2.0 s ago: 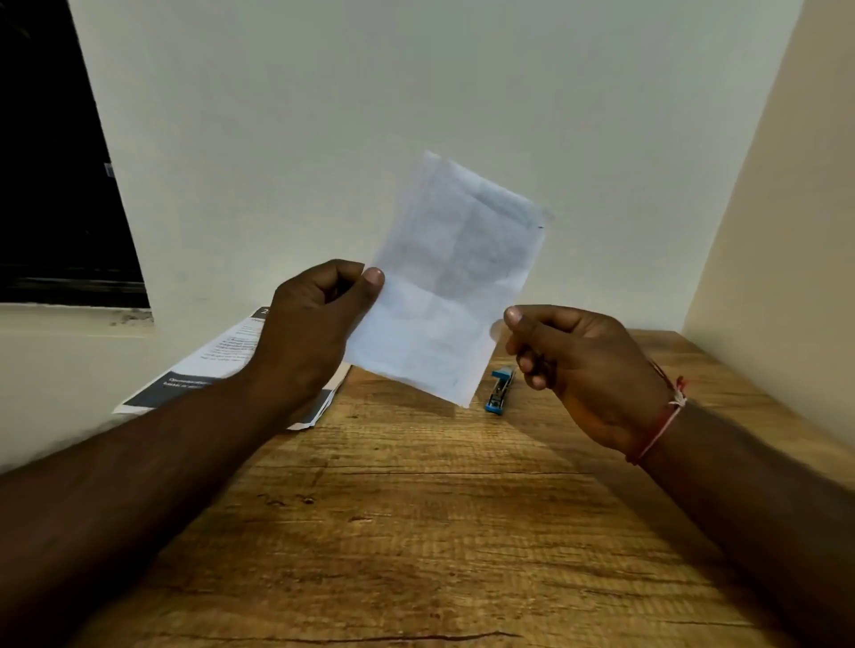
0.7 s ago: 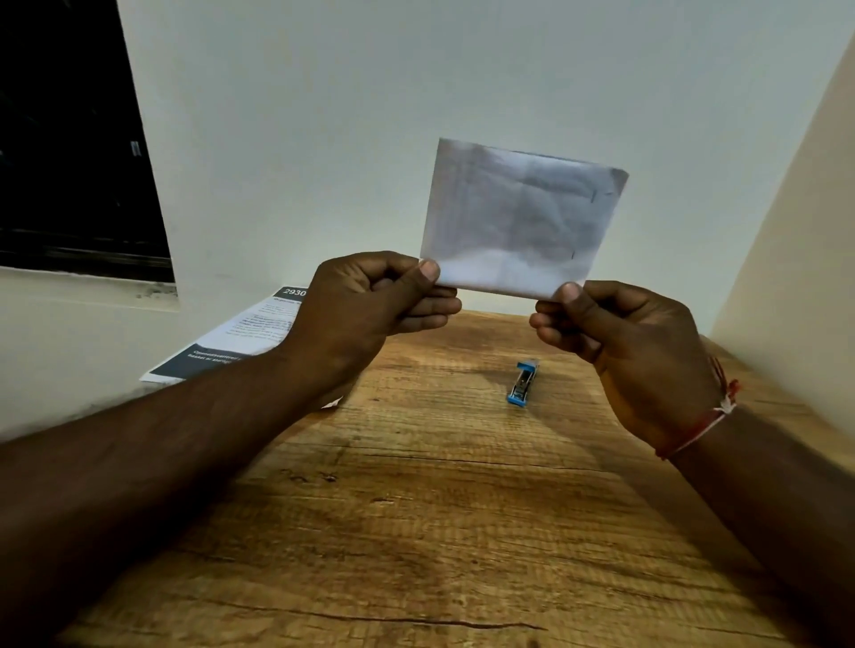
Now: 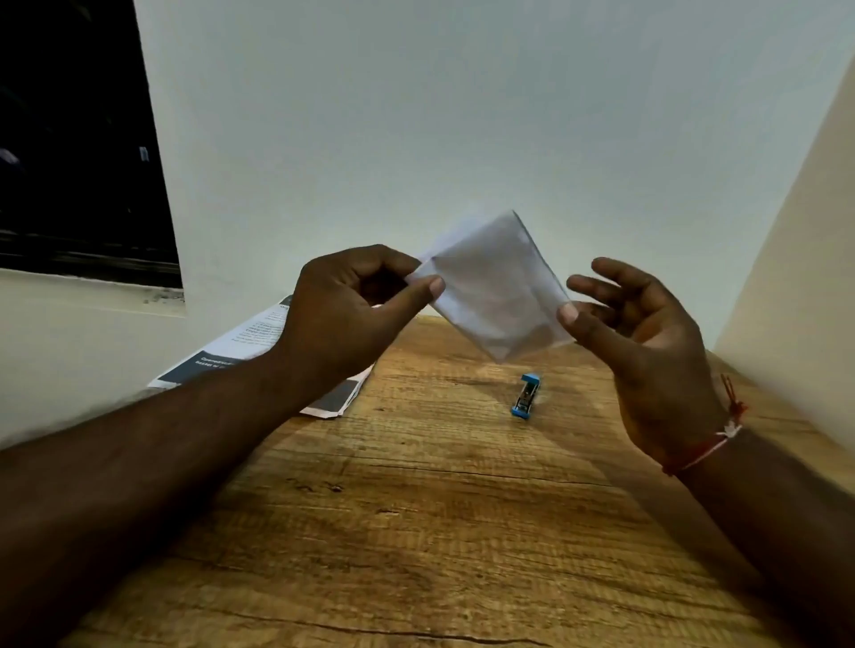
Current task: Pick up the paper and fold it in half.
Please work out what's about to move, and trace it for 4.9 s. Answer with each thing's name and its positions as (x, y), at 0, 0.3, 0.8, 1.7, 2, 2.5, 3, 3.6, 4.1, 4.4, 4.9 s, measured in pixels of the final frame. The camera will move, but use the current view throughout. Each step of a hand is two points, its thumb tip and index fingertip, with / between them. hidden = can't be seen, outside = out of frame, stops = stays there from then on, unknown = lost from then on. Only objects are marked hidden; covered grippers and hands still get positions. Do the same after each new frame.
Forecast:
folded white paper: (497, 287) (509, 327) (497, 344) (485, 348) (476, 358) (472, 367) (456, 390) (447, 422) (449, 362) (455, 370) (480, 360)
left hand: (430, 286)/(420, 285) (450, 310)/(443, 300) (469, 342)/(465, 326) (481, 327)/(476, 326) (483, 324)/(468, 323) (482, 323)/(465, 321) (489, 332)/(468, 294) (487, 341)/(491, 318) (497, 331)/(476, 271) (494, 326)/(475, 301) (462, 304)/(457, 303)
right hand: (578, 312)/(601, 263) (552, 324)/(556, 283) (549, 326)/(538, 299) (540, 332)/(533, 312) (537, 332)/(532, 308) (540, 332)/(529, 312) (538, 329)/(524, 301) (546, 348)/(513, 330) (529, 344)/(517, 325) (536, 331)/(531, 324) (556, 318)/(549, 317)

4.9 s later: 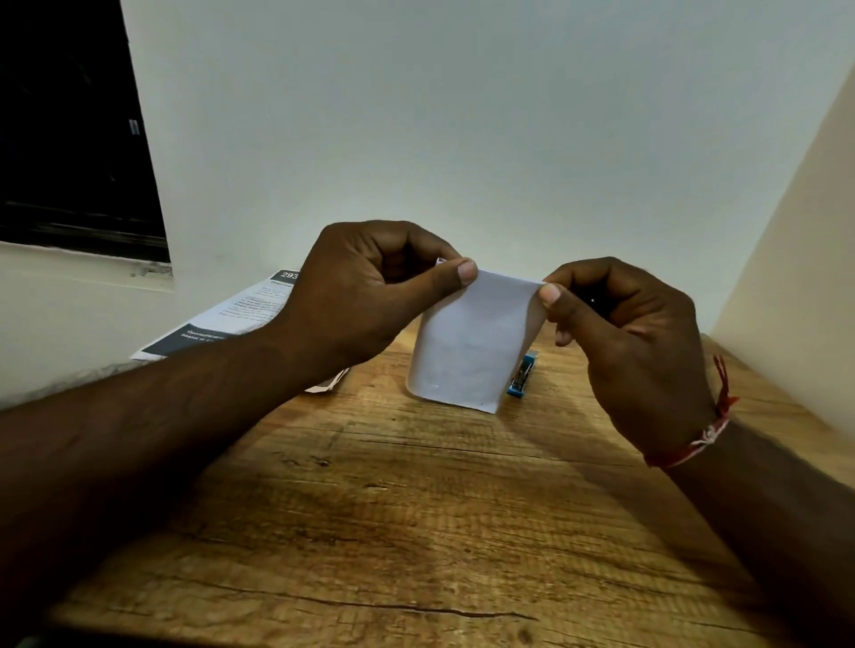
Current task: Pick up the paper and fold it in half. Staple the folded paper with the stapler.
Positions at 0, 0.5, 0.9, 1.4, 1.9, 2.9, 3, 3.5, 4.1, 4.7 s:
folded white paper: (474, 335) (482, 333) (483, 337) (448, 460) (460, 465) (464, 472) (463, 471) (462, 456) (481, 310) (452, 288)
left hand: (457, 276)/(452, 275) (452, 270)/(447, 265) (453, 270)/(445, 269) (423, 379)/(400, 383) (417, 397)/(408, 394) (403, 498)/(369, 417) (402, 500)/(370, 416) (455, 441)/(434, 385) (451, 304)/(448, 294) (423, 290)/(417, 276)
right hand: (554, 293)/(547, 292) (558, 288)/(553, 287) (561, 288)/(555, 286) (494, 401)/(500, 411) (491, 397)/(503, 412) (494, 402)/(507, 414) (494, 402)/(506, 416) (486, 391)/(494, 399) (534, 319)/(519, 329) (558, 366)/(530, 324)

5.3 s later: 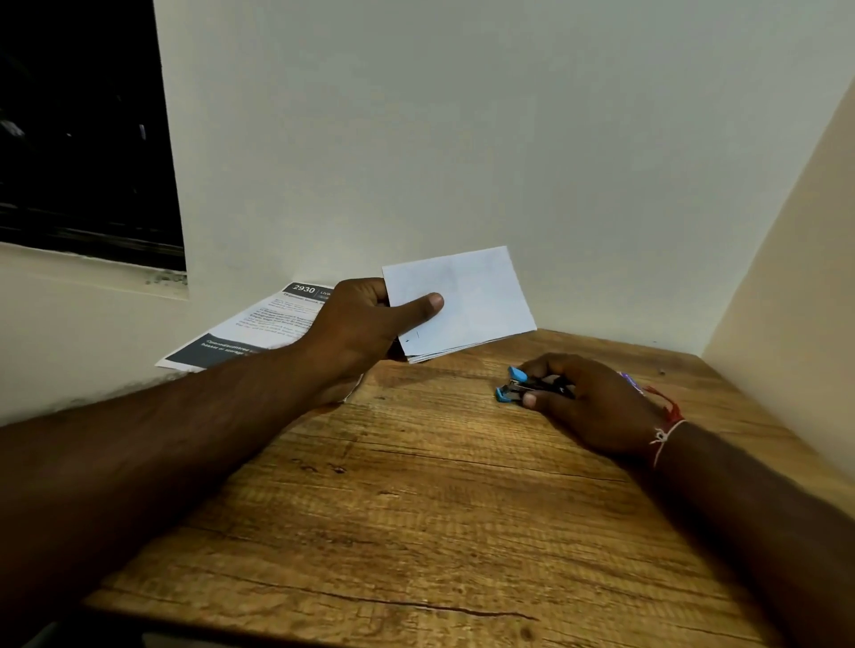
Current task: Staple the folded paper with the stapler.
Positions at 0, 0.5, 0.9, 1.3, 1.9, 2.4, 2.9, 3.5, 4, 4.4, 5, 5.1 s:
folded white paper: (458, 303) (441, 292) (468, 267) (478, 282) (465, 333) (482, 326) (477, 328) (480, 334) (479, 333) (454, 315) (455, 324) (455, 327)
small blue stapler: (529, 387) (527, 366) (504, 371) (505, 370) (527, 350) (538, 331) (554, 316) (559, 309) (558, 306) (551, 313) (534, 381) (521, 383)
left hand: (432, 302)/(430, 295) (414, 277)/(417, 281) (447, 297)/(432, 262) (456, 304)/(449, 284) (440, 295)/(435, 324) (449, 295)/(434, 321) (447, 297)/(432, 323) (449, 305)/(438, 330) (453, 305)/(448, 320) (435, 288)/(428, 301) (439, 293)/(429, 288) (441, 294)/(426, 283)
right hand: (527, 396)/(527, 388) (509, 377)/(503, 370) (508, 349)/(476, 365) (511, 347)/(475, 354) (531, 343)/(507, 347) (540, 338)/(539, 329) (547, 323)/(550, 303) (556, 319)/(556, 307) (555, 318)/(556, 310) (556, 320)/(553, 318) (522, 380)/(534, 368) (520, 346)/(520, 338)

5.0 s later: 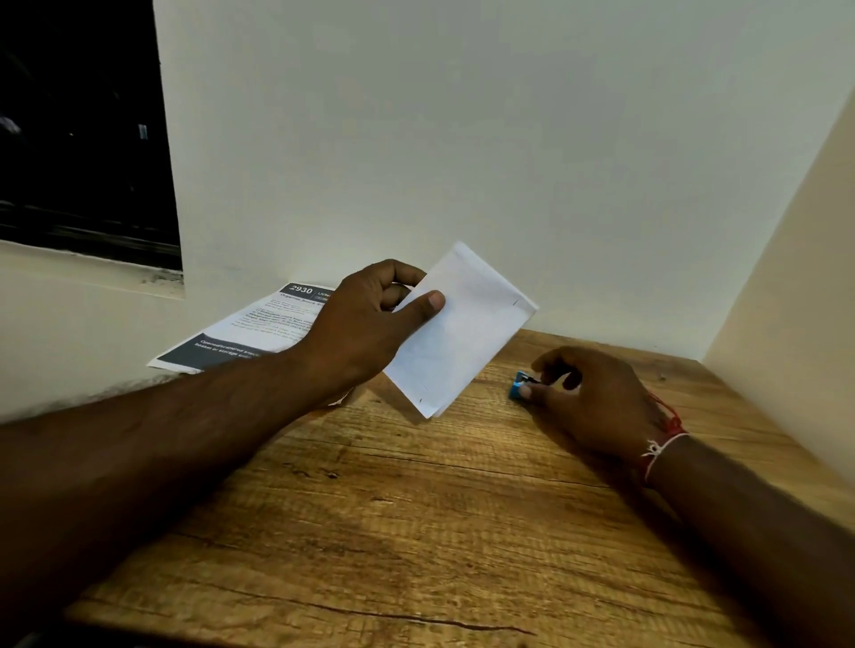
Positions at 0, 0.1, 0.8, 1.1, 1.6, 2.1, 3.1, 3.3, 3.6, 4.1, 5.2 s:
folded white paper: (454, 329) (455, 331) (480, 279) (471, 333) (475, 348) (507, 328) (480, 359) (487, 352) (494, 358) (465, 319) (460, 294)
small blue stapler: (534, 387) (522, 391) (522, 391) (522, 391) (522, 391) (522, 391) (522, 391) (522, 391) (522, 391) (522, 391) (507, 367)
left hand: (439, 296)/(429, 291) (441, 298)/(426, 287) (509, 354)/(485, 305) (489, 345)/(489, 315) (479, 324)/(483, 313) (493, 352)/(493, 326) (477, 324)/(476, 335) (481, 327)/(476, 335) (492, 351)/(495, 350) (449, 313)/(445, 302) (431, 314)/(422, 289)
right hand: (522, 385)/(534, 373) (520, 351)/(521, 343) (534, 329)/(485, 351) (524, 339)/(489, 338) (504, 350)/(502, 320) (528, 333)/(509, 333) (513, 355)/(501, 359) (517, 340)/(495, 356) (520, 348)/(506, 367) (536, 336)/(532, 339) (511, 379)/(509, 375)

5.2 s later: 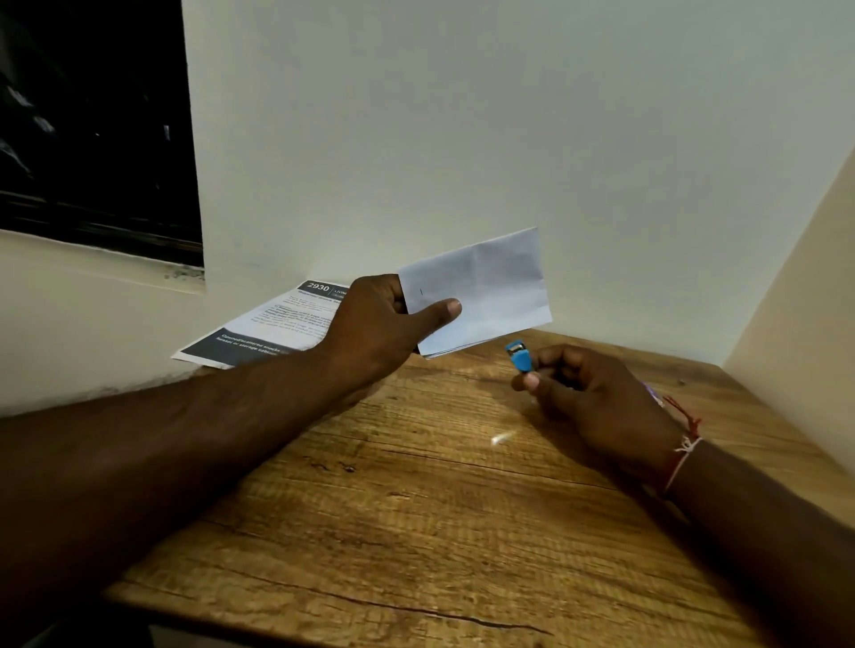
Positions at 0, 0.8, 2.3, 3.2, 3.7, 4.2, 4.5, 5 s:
folded white paper: (478, 291) (502, 295) (517, 296) (527, 287) (533, 289) (538, 291) (536, 295) (548, 294)
small blue stapler: (526, 363) (526, 361) (558, 346) (539, 355) (530, 355) (536, 355) (532, 361) (512, 374)
left hand: (449, 310)/(440, 285) (468, 311)/(460, 286) (471, 319)/(467, 300) (469, 327)/(461, 311) (475, 330)/(467, 308) (472, 314)/(473, 302) (466, 308)/(465, 307) (476, 310)/(470, 323)
right hand: (529, 378)/(526, 374) (530, 363)/(513, 354) (554, 344)/(548, 337) (545, 356)/(530, 344) (537, 358)/(521, 344) (535, 357)/(532, 350) (532, 360)/(529, 354) (521, 374)/(511, 358)

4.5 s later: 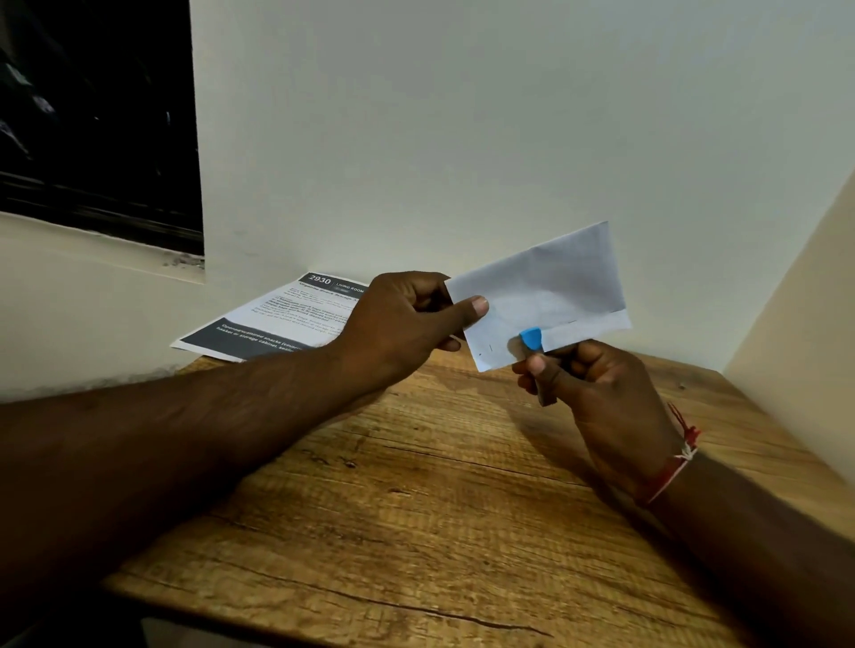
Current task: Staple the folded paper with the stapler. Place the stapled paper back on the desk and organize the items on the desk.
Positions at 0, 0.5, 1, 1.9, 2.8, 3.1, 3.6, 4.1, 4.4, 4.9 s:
folded white paper: (541, 297) (554, 296) (552, 284) (513, 290) (516, 293) (524, 280) (516, 315) (522, 345) (524, 336) (526, 346)
small blue stapler: (538, 362) (519, 374) (523, 368) (527, 404) (541, 406) stops
left hand: (471, 307)/(470, 306) (481, 309)/(475, 322) (480, 304)/(478, 305) (462, 307)/(466, 292) (529, 352)/(507, 330) (539, 337)/(524, 311) (527, 302)/(526, 328) (515, 311)/(507, 330) (535, 335)/(509, 331) (510, 321)/(499, 340)
right hand: (535, 360)/(531, 354) (524, 373)/(514, 358) (527, 369)/(520, 361) (504, 417)/(505, 398) (560, 335)/(510, 355) (549, 337)/(528, 322) (542, 339)/(523, 300) (551, 330)/(527, 328) (542, 334)/(529, 329) (549, 322)/(535, 337)

